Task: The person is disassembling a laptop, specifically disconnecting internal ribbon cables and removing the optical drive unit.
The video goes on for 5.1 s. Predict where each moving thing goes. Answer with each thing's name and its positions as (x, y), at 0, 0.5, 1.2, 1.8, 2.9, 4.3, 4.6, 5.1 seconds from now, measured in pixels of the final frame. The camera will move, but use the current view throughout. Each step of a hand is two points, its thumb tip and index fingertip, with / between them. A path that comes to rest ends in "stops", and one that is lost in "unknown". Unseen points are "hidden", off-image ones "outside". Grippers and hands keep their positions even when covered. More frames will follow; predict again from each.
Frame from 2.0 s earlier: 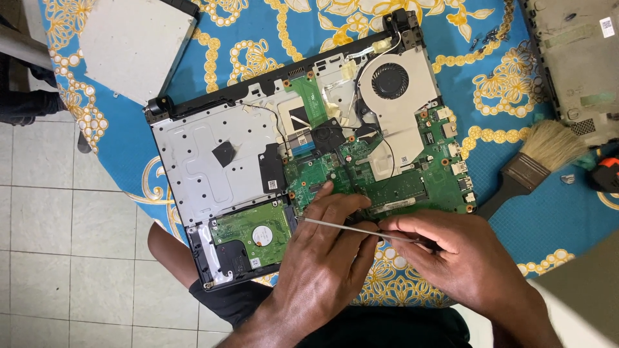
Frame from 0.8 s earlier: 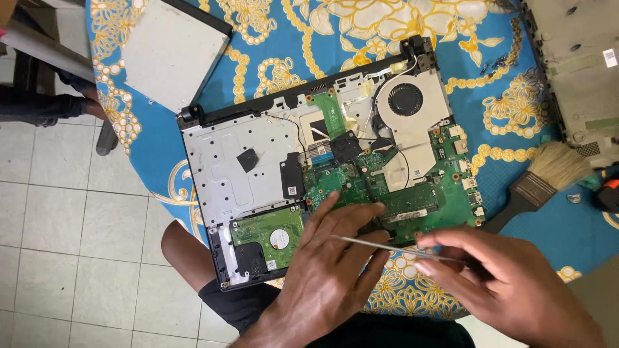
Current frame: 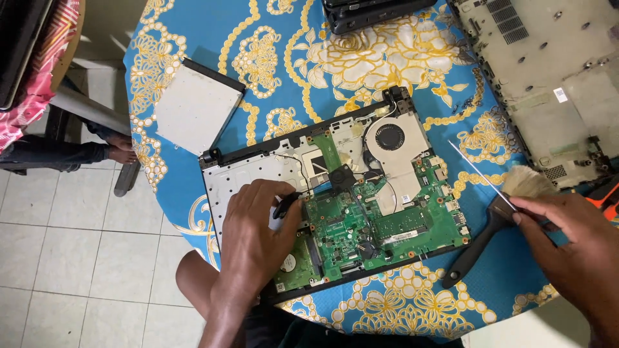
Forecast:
black oblong laptop speaker with white label: (286, 204) (276, 241) (261, 242) (261, 241) (261, 243) hidden hidden hidden
black squarish laptop speaker: (341, 178) (341, 178) (365, 169) (356, 170) (369, 165) (326, 184) (322, 183) (321, 184)
left hand: (298, 205)/(290, 194) (265, 264)/(263, 257) (252, 265)/(246, 257) (255, 261)/(247, 259) (255, 263)/(247, 261) (315, 197)/(317, 174) (305, 170)/(307, 162) (298, 194)/(299, 173)
right hand: (520, 215)/(514, 195) (364, 182)/(355, 168) (366, 184)/(356, 155) (356, 182)/(348, 157) (366, 179)/(365, 152) (328, 199)/(318, 160) (322, 199)/(321, 156) (320, 194)/(319, 159)

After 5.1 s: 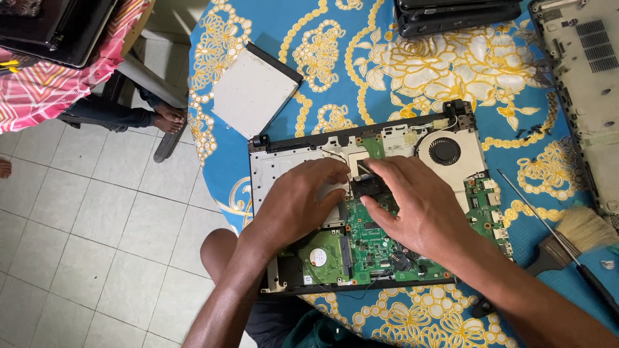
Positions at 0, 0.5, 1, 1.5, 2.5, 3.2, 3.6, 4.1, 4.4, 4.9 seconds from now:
black squarish laptop speaker: (366, 188) (366, 184) (365, 187) (372, 188) (369, 200) (441, 193) (438, 192) (432, 188) (424, 176) (404, 180)
thin black and white antenna wires: hidden hidden hidden hidden (404, 175) (452, 136) (445, 150) (437, 145) (431, 147) (428, 150)
left hand: (341, 194)/(345, 173) (357, 199)/(352, 177) (351, 199)/(354, 176) (350, 192)/(351, 177) (362, 211)/(367, 186) (429, 200)/(442, 178) (422, 198)/(429, 159) (423, 204)/(434, 175) (417, 192)/(431, 160) (397, 192)/(399, 168)
right hand: (363, 197)/(369, 163) (362, 197)/(370, 166) (379, 197)/(372, 163) (381, 197)/(367, 168) (393, 212)/(375, 167) (471, 132)/(464, 121) (446, 194)/(426, 161) (440, 188)/(425, 170) (435, 175)/(424, 142) (425, 168)/(420, 152)

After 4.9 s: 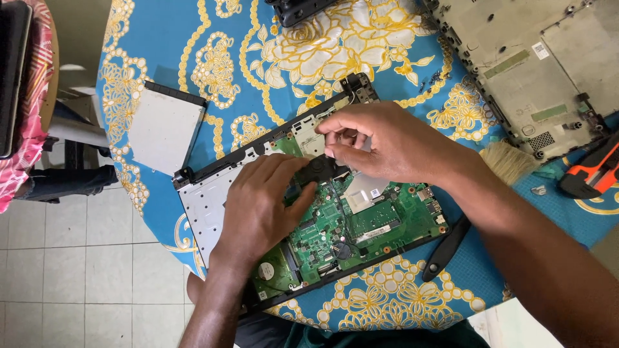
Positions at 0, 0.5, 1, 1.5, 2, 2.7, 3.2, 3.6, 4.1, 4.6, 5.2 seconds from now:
black squarish laptop speaker: (317, 171) (322, 169) (323, 168) (323, 167) (320, 165) (320, 166) (321, 167) (323, 168) (325, 167) (344, 171) (345, 172)
thin black and white antenna wires: (327, 135) (328, 123) (330, 122) (326, 121) (328, 127) (328, 124) (328, 125) (328, 126) (328, 128) (328, 133) (327, 134)
left hand: (315, 185)/(308, 161) (317, 184)/(311, 160) (311, 176)/(314, 160) (309, 173)/(310, 159) (308, 176)/(306, 160) (305, 175)/(306, 159) (303, 172)/(305, 162) (312, 187)/(309, 156) (309, 180)/(314, 153) (295, 171)/(299, 157) (311, 175)/(308, 165)
right hand: (329, 154)/(322, 139) (334, 170)/(331, 158) (330, 169)/(332, 156) (337, 178)/(330, 154) (333, 173)/(329, 150) (339, 173)/(330, 152) (342, 176)/(330, 153) (342, 178)/(335, 156) (349, 177)/(338, 157) (359, 177)/(361, 159) (360, 175)/(369, 166)

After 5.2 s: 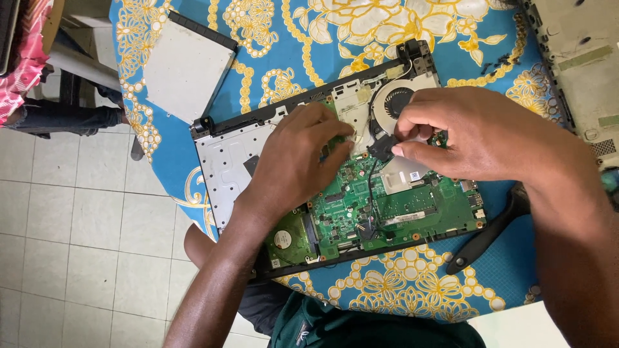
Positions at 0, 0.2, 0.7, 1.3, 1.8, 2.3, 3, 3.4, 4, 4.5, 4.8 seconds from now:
black oblong laptop speaker with white label: hidden hidden hidden hidden hidden hidden hidden hidden (262, 217) (225, 140) (233, 103)
black squarish laptop speaker: (383, 148) (378, 145) (369, 142) (366, 151) (361, 158) (358, 161) (365, 145) stops
thin black and white antenna wires: (373, 102) (373, 101) (375, 101) (374, 100) (378, 100) (383, 98) (384, 92) (380, 93) stops
left hand: (350, 144)/(349, 133) (351, 149)/(363, 138) (356, 149)/(362, 126) (354, 163)/(356, 139) (360, 188)/(357, 148) (361, 181)/(351, 153) (361, 162)/(363, 137) (292, 193)/(294, 145) (273, 229)/(267, 200) (236, 153)/(217, 124) (245, 118)/(224, 87)
right hand: (402, 153)/(413, 145) (400, 142)/(401, 140) (394, 136)/(383, 133) (402, 141)/(402, 147) (400, 125)/(399, 130) (404, 105)/(403, 110) (412, 85)/(414, 82) (409, 86)/(410, 84) (405, 93)/(402, 89) stops

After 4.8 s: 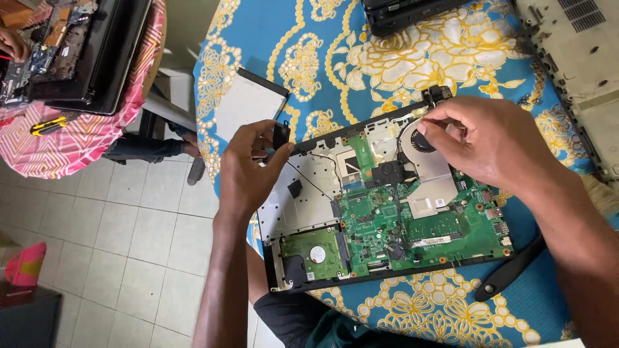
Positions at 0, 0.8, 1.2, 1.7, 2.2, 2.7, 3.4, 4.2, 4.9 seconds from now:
black oblong laptop speaker with white label: (280, 136) (265, 150) (319, 131) (366, 120) (392, 123) (376, 132) (380, 130) (387, 126) (381, 131)
thin black and white antenna wires: (403, 132) (400, 133) (402, 130) (410, 124) (417, 120) (409, 126) (397, 148) stops
left hand: (289, 148)/(274, 124) (275, 160)/(256, 139) (326, 144)/(318, 115) (366, 133)/(371, 105) (385, 135)/(393, 123) (380, 140)/(389, 123) (382, 140)/(381, 123) (377, 140)/(382, 127) (375, 145)/(379, 115)
right hand: (428, 131)/(426, 124) (426, 135)/(426, 126) (430, 129)/(430, 122) (446, 107)/(451, 102) (449, 104)/(452, 102) (439, 118)/(441, 114) (412, 133)/(396, 124) (417, 128)/(401, 112) (399, 132)/(390, 117)

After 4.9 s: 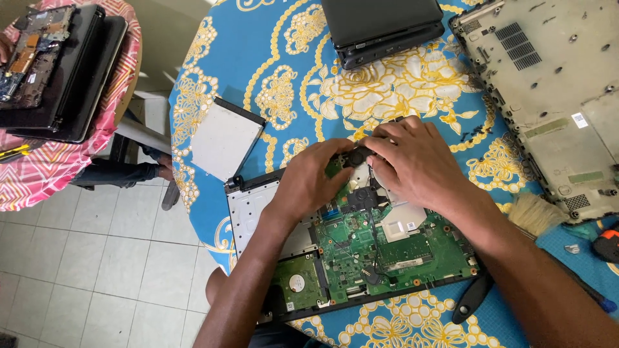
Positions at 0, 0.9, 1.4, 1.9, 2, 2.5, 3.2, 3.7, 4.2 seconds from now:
left hand: (352, 171)/(354, 143) (356, 174)/(353, 157) (350, 193)/(354, 177) (322, 221)/(328, 209) (322, 213)/(328, 206) (327, 220)/(331, 210) (332, 211)/(333, 202) (334, 213)/(334, 207) (332, 214)/(334, 211)
right hand: (374, 158)/(364, 143) (368, 157)/(372, 153) stops

